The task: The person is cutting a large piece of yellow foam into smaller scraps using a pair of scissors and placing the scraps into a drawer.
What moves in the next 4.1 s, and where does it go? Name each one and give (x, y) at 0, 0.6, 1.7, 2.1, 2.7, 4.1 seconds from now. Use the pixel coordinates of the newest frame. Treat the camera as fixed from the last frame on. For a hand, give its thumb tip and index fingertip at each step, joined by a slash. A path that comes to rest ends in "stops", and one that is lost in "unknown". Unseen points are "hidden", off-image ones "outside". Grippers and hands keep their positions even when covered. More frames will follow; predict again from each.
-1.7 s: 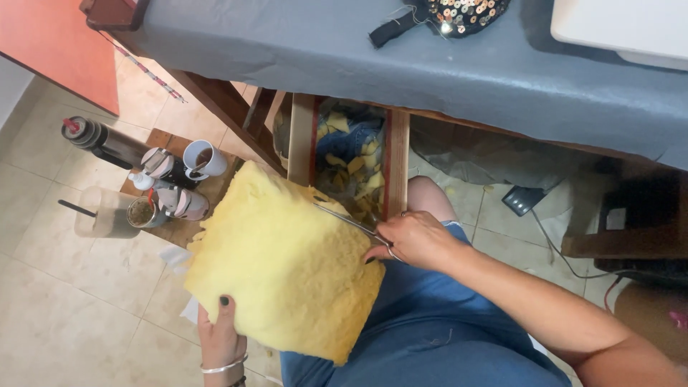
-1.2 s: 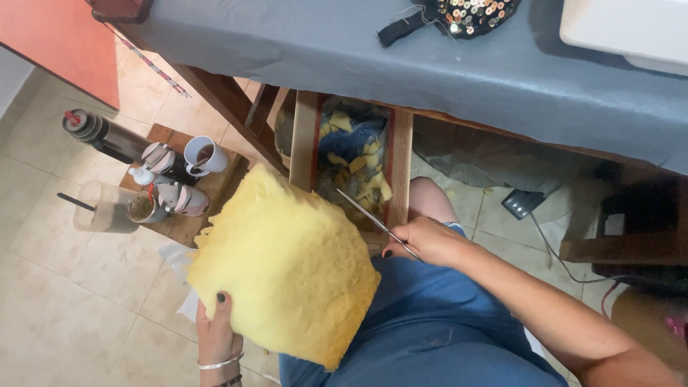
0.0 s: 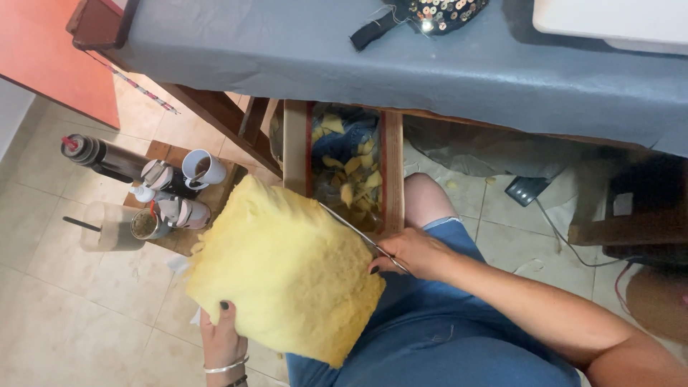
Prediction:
large yellow foam sheet: (284, 271) (265, 254) (276, 273) (248, 270) (268, 275) (264, 277)
metal scissors: (363, 236) (392, 240) (387, 234) (387, 244) (373, 249) (371, 233)
left hand: (226, 299)/(216, 278) (220, 308)/(210, 282) (261, 336)/(254, 305) (258, 333)/(236, 302) (329, 325)/(291, 316) (309, 343)/(296, 331)
right hand: (370, 270)/(385, 264) (395, 280)/(410, 260) (390, 254)/(402, 262) (390, 281)/(409, 261) (372, 258)/(377, 284) (372, 267)/(400, 253)

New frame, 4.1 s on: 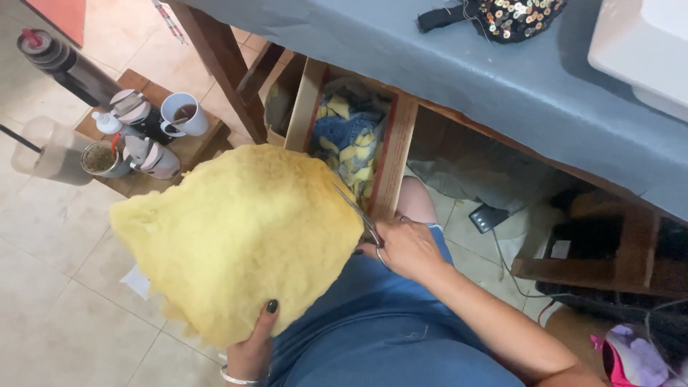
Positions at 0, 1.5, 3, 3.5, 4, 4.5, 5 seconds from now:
large yellow foam sheet: (242, 239) (231, 228) (252, 268) (274, 277) (279, 273) (283, 283) (286, 292)
metal scissors: (363, 218) (358, 235) (397, 252) (371, 248) (382, 243) (378, 245) (378, 253)
left hand: (276, 316)/(265, 300) (261, 291)/(242, 275) (257, 280)/(265, 226) (307, 252)/(317, 218) (302, 255)/(288, 211) (296, 264)/(301, 229) (296, 274)/(302, 250)
right hand: (358, 251)/(386, 243) (346, 248)/(362, 271) (387, 287)/(400, 256) (373, 284)/(395, 246) (385, 266)/(411, 253) (390, 273)/(406, 238) (388, 282)/(401, 240)

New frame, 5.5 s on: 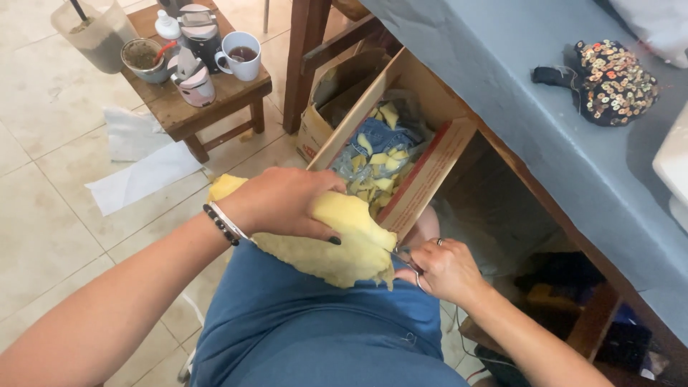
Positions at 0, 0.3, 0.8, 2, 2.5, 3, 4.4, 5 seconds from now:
large yellow foam sheet: (312, 247) (310, 252) (309, 253) (317, 243) (315, 247) (291, 223) (296, 184) (296, 184)
metal scissors: (404, 258) (397, 260) (404, 261) (523, 21) (517, 10) (517, 10) (517, 10) outside
small yellow foam chunk: hidden hidden hidden hidden hidden (379, 256) (413, 169) (387, 162)
left hand: (332, 239)/(341, 191) (334, 250)/(358, 170) (329, 246)/(334, 215) (334, 239)/(343, 191) (349, 242)/(351, 201) (367, 242)/(364, 240) (395, 188)/(402, 170) (383, 170)/(379, 152)
right hand: (395, 278)/(422, 270) (381, 278)/(408, 250) (392, 287)/(417, 261) (532, 68)/(565, 63) (375, 250)/(391, 229) (373, 278)/(399, 277) (423, 175)/(419, 164) (500, 36)/(492, 22)

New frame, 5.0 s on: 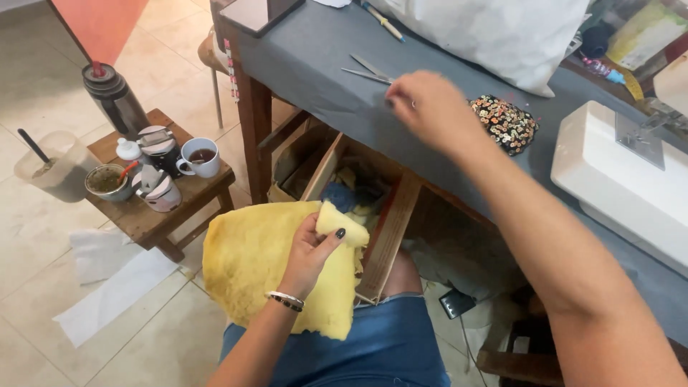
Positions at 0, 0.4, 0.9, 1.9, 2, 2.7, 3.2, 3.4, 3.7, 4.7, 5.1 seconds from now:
metal scissors: (382, 78) (394, 83) (388, 137) (376, 228) (381, 229) (377, 243) (375, 241) (381, 254) (372, 240) (375, 244) (380, 250)
small yellow foam chunk: (342, 225) (347, 233) (347, 213) (353, 208) (351, 206) (349, 220) (353, 221) (350, 219) (359, 223) (356, 224) (370, 236)
left hand: (340, 233)/(334, 218) (345, 244)/(345, 215) (347, 220)/(338, 208) (358, 214)/(352, 200) (358, 216)/(356, 198) (350, 225)/(346, 204) (352, 226)/(346, 210) (354, 226)/(340, 210) (363, 229)/(350, 213) (358, 231)/(353, 215) (365, 236)/(352, 221)
right hand: (398, 111)/(390, 102) (426, 109)/(416, 88) unknown

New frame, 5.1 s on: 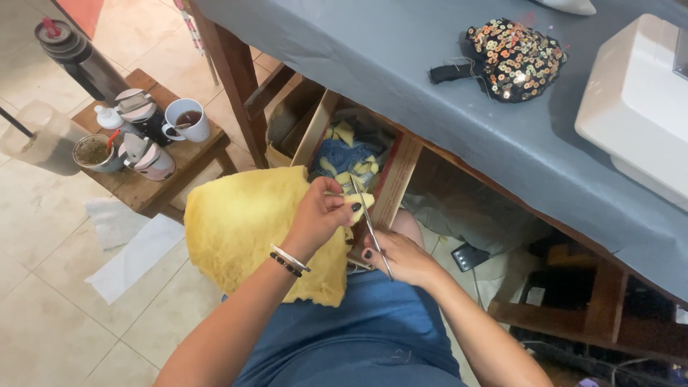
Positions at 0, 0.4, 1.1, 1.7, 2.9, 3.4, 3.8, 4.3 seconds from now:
large yellow foam sheet: (260, 232) (260, 232) (260, 232) (260, 232) (266, 249) stops
metal scissors: (368, 220) (370, 219) (369, 223) (373, 219) (375, 209) (366, 182) (361, 243) (345, 230)
small yellow foam chunk: (358, 204) (349, 193) (358, 203) hidden hidden hidden hidden hidden
left hand: (351, 205)/(339, 188) (346, 204)/(342, 182) (351, 216)/(348, 193) (337, 177)/(337, 159) (321, 228)/(301, 177) (319, 235)/(299, 179) stops
right hand: (362, 250)/(368, 253) (365, 243)/(375, 259) (365, 255)/(373, 253) (366, 239)/(380, 258) (367, 237)/(378, 231) (362, 209)/(374, 199) (355, 266)/(371, 260) (339, 255)/(360, 264)

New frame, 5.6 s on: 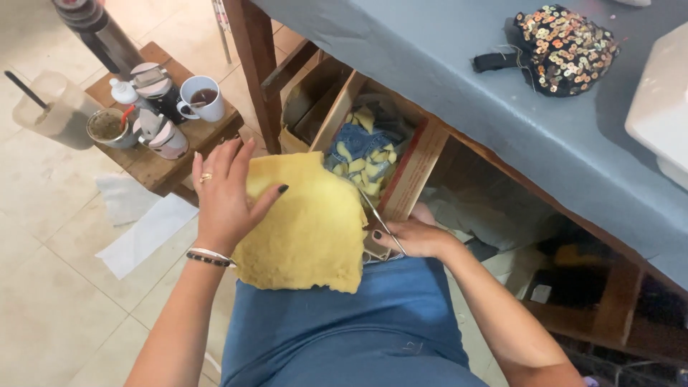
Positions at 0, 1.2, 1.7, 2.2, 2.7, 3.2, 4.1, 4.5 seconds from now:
large yellow foam sheet: (296, 224) (303, 239) (303, 245) (312, 245) stops
metal scissors: (380, 219) (381, 229) (367, 248) (379, 227) (367, 220) (388, 209) (402, 212) (380, 220)
left hand: (285, 187)/(255, 143) (333, 222)/(306, 180) (338, 234)/(312, 192) (327, 211)/(331, 192) (323, 206)/(323, 186) (316, 200)/(324, 170) (335, 205)/(332, 186) (334, 209)/(332, 196)
right hand: (374, 237)/(386, 246) (377, 259)/(387, 256) (358, 268)/(376, 274) (378, 257)/(395, 238) (372, 248)/(392, 239) (391, 242)/(409, 221) (396, 236)/(411, 235) (376, 249)/(399, 245)

